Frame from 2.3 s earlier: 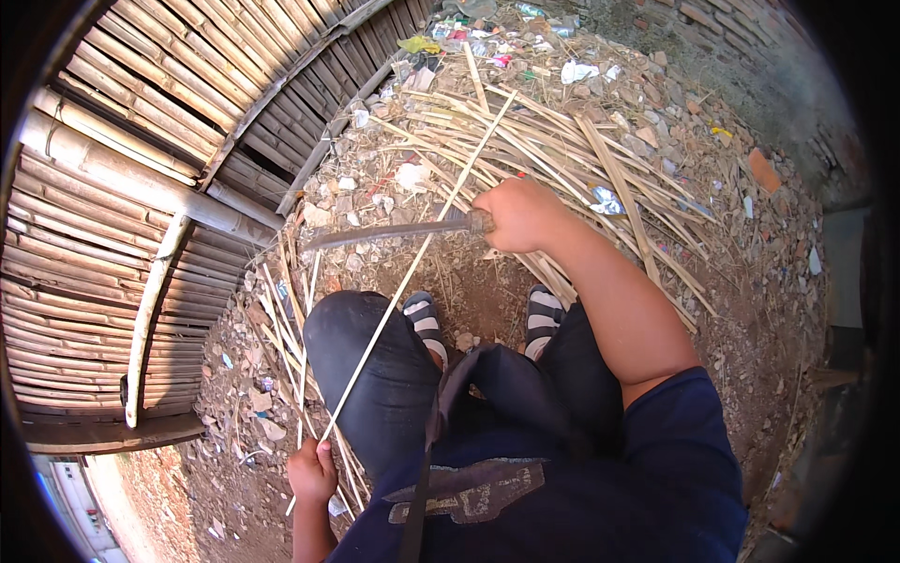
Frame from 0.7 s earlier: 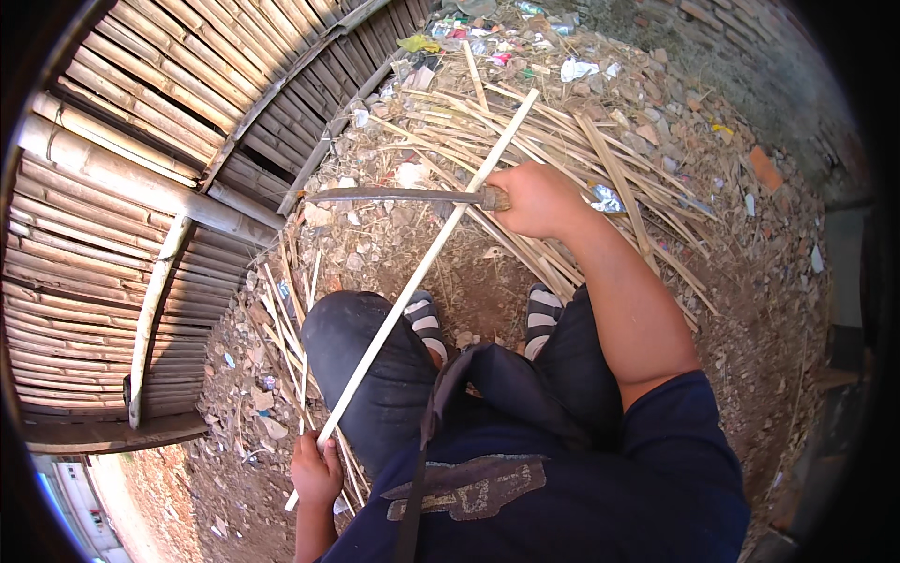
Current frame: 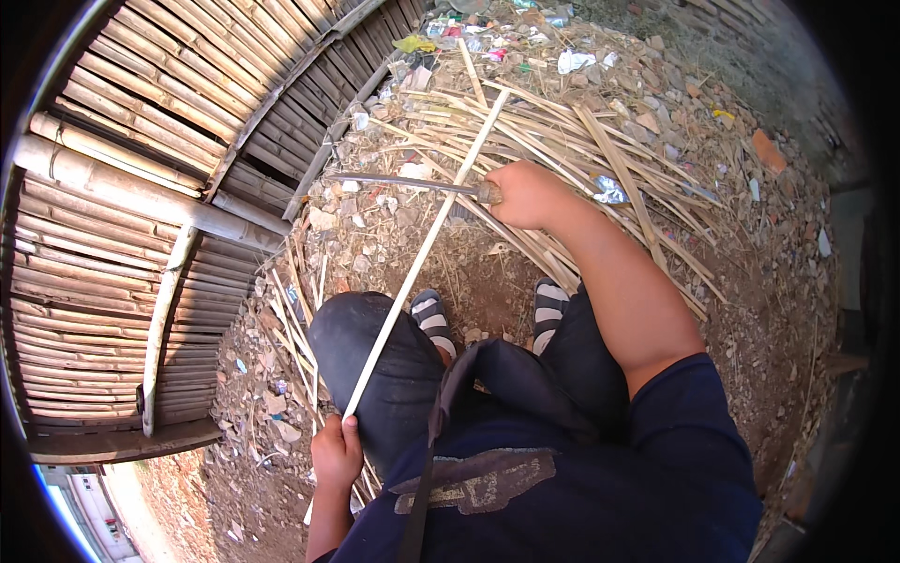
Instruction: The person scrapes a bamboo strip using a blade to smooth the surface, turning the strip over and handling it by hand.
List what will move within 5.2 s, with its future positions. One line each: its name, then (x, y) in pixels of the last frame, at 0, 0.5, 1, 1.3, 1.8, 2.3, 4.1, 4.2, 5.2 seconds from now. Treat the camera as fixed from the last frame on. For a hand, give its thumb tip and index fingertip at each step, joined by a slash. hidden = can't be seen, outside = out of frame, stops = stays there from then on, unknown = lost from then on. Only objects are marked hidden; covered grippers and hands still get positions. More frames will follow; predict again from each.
machete with wooden handle: (419, 183) (388, 227) (437, 148) (380, 251) (391, 254) (395, 225) (403, 178) (391, 192) (382, 258)
pale bamboo strip: (408, 284) (405, 281) (405, 282) (398, 273) (406, 289) (404, 276) stops
right hand: (502, 210)/(495, 197) (482, 229)/(466, 211) (507, 192)/(499, 174) (469, 241)/(456, 222) (472, 251)/(466, 234) (480, 233)/(473, 221) (471, 211)/(472, 198) (467, 218)/(468, 205) (471, 236)/(468, 214)

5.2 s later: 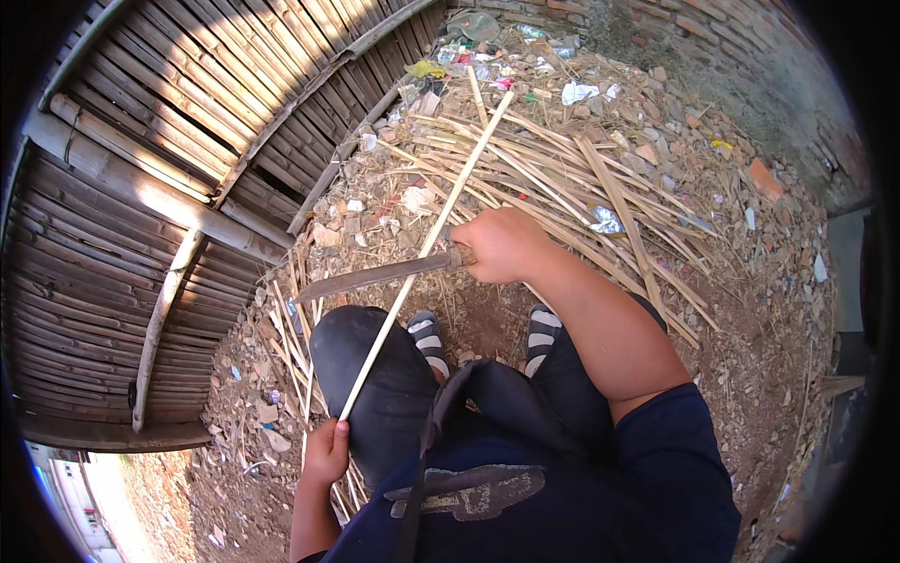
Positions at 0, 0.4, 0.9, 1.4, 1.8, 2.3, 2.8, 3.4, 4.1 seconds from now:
machete with wooden handle: (390, 272) (383, 275) (382, 277) (391, 271) (415, 196) (397, 223) (409, 221) (454, 173) (419, 207)
pale bamboo strip: (405, 289) (401, 289) (403, 290) (405, 291) (406, 290) (407, 293) (403, 317) (410, 298) (414, 285)
right hand: (476, 258)/(475, 237) (469, 266)/(463, 249) (476, 260)/(472, 246) (477, 258)/(477, 239) (486, 235)/(485, 216) (484, 244)/(483, 225) (490, 241)/(488, 223) (501, 215)/(503, 201) (504, 218)/(503, 200)

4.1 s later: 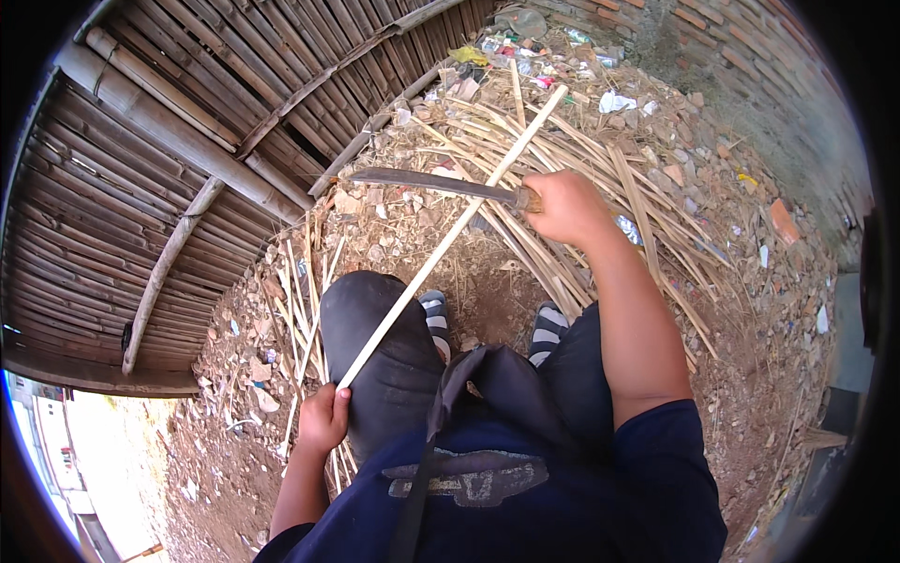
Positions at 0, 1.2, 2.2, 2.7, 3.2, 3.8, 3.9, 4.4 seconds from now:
machete with wooden handle: (450, 184) (638, 205) (630, 283) (592, 310) (564, 305) (544, 313) (549, 313) (573, 310)
pale bamboo strip: (432, 262) (315, 372) hidden hidden hidden hidden hidden hidden
left hand: (345, 388)/(335, 405) (341, 450)/(344, 458) (310, 437)/(309, 443) (316, 444)/(313, 443) (321, 451)/(319, 451) (334, 452)/(330, 452) (336, 452)/(332, 451) (341, 455)/(337, 454)
right hand: (533, 209)/(533, 191) (639, 257)/(650, 251) (635, 328)/(643, 322) (611, 349)/(614, 341) (595, 351)/(600, 347) (581, 359)/(588, 358) (584, 358)/(590, 357) (611, 349)/(616, 351)

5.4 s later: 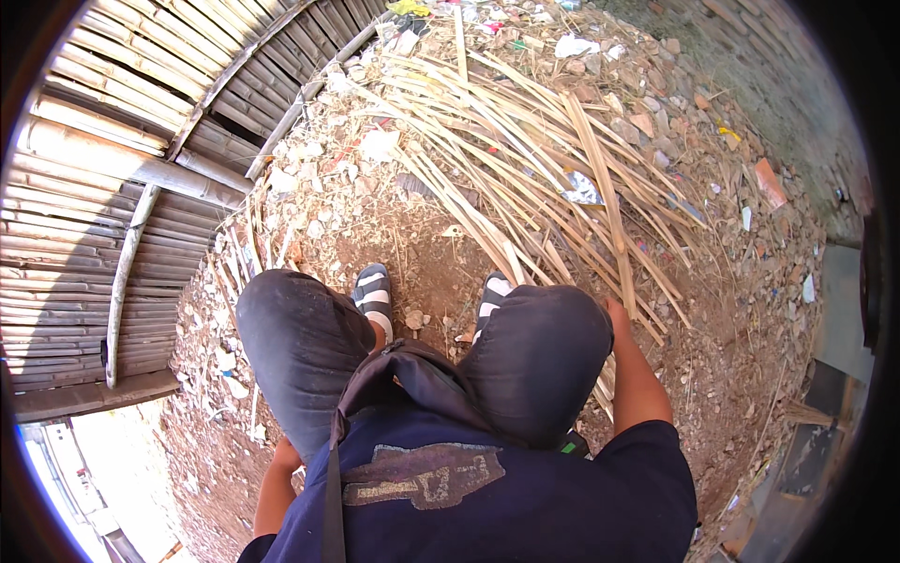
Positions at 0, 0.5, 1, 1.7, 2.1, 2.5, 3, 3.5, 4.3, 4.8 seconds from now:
machete with wooden handle: (574, 265) (578, 261) (579, 272) (539, 265) (614, 236) (573, 179) (475, 116) (304, 250) (309, 220) (338, 164)
thin tan bamboo strip: hidden hidden hidden hidden (585, 272) (600, 255) (325, 251) (297, 237) (321, 266) (322, 262)
left hand: (313, 438)/(307, 431) (313, 441)/(304, 432) (318, 434)/(310, 426) (314, 435)/(309, 430) (270, 388)/(274, 389) (277, 252)/(258, 227) (288, 276)/(277, 267) (271, 368)/(279, 379) (276, 381)/(270, 390) (273, 386)/(269, 396)
right hand: (590, 311)/(601, 305) (605, 310)/(612, 298) (604, 315)/(610, 304) (580, 322)/(586, 318) (623, 299)/(631, 290) (614, 275)/(618, 258) (579, 211)/(597, 178) (385, 252)/(390, 224) (393, 229)/(391, 210) (401, 214)/(408, 197)

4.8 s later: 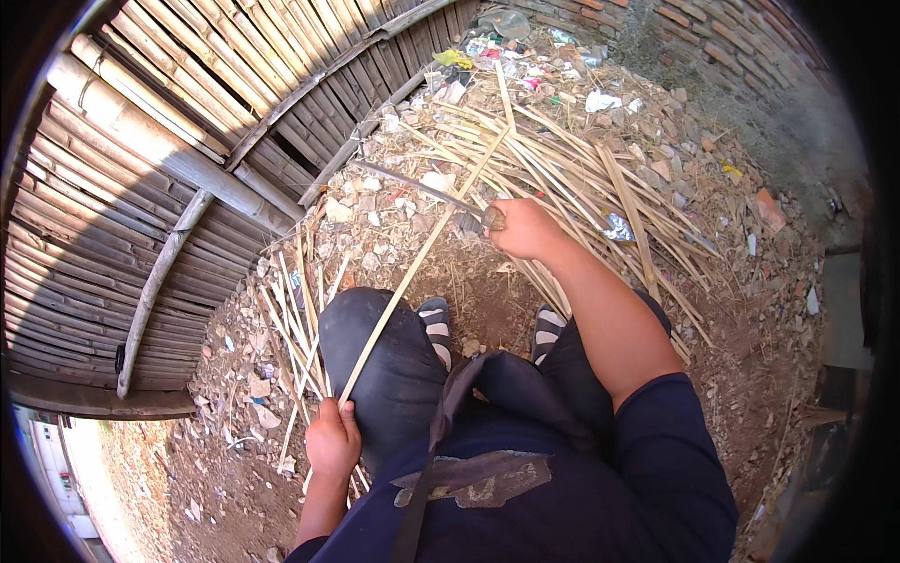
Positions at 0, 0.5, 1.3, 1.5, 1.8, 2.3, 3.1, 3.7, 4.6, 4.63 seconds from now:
machete with wooden handle: (430, 191) (435, 186) (388, 271) (393, 252) (429, 193) (440, 190) (431, 213) (409, 210) (422, 237) (424, 229)
thin tan bamboo strip: (405, 283) (409, 282) (413, 282) (411, 277) (412, 276) (422, 288) (420, 273) (414, 264) (424, 277) (424, 276)
right hand: (488, 239)/(491, 226) (488, 237)/(492, 223) (470, 278)/(462, 259) (468, 278)/(461, 260) (484, 242)/(482, 222) (499, 233)/(495, 221) (499, 254)/(503, 239) (486, 249)/(483, 236) (489, 264)/(492, 246) (488, 259)/(491, 241)

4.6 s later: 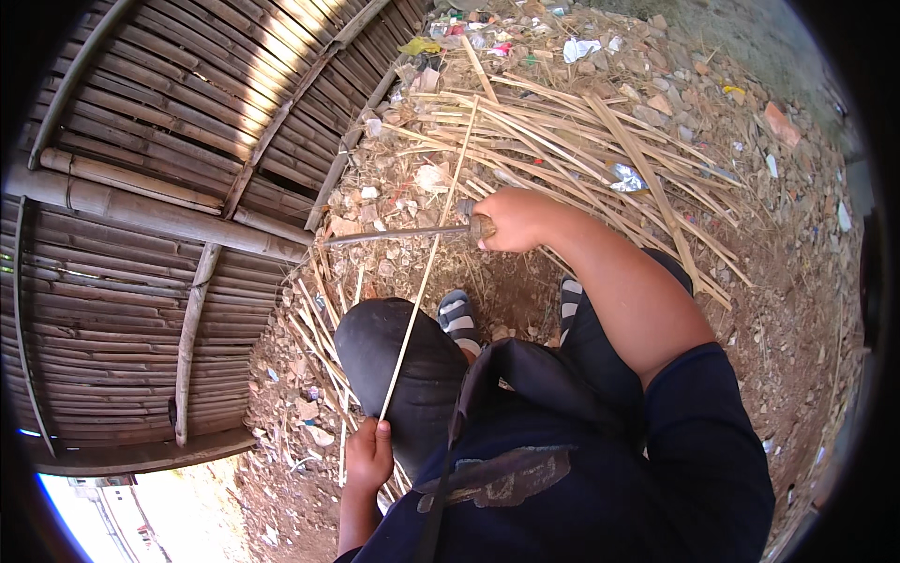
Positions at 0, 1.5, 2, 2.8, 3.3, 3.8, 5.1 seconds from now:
machete with wooden handle: (411, 232) (391, 242) (393, 290) (390, 283) (400, 297) (400, 233) (415, 232)
left hand: (384, 421)/(382, 439) (395, 417)/(390, 432) (398, 418)/(391, 432) (396, 421)/(390, 437) (399, 418)/(391, 433) stops
right hand: (483, 247)/(484, 227) (476, 250)/(480, 234) (483, 258)/(476, 246) (478, 268)/(472, 250) (482, 274)/(472, 261) (478, 241)/(481, 227) (492, 252)/(495, 239)

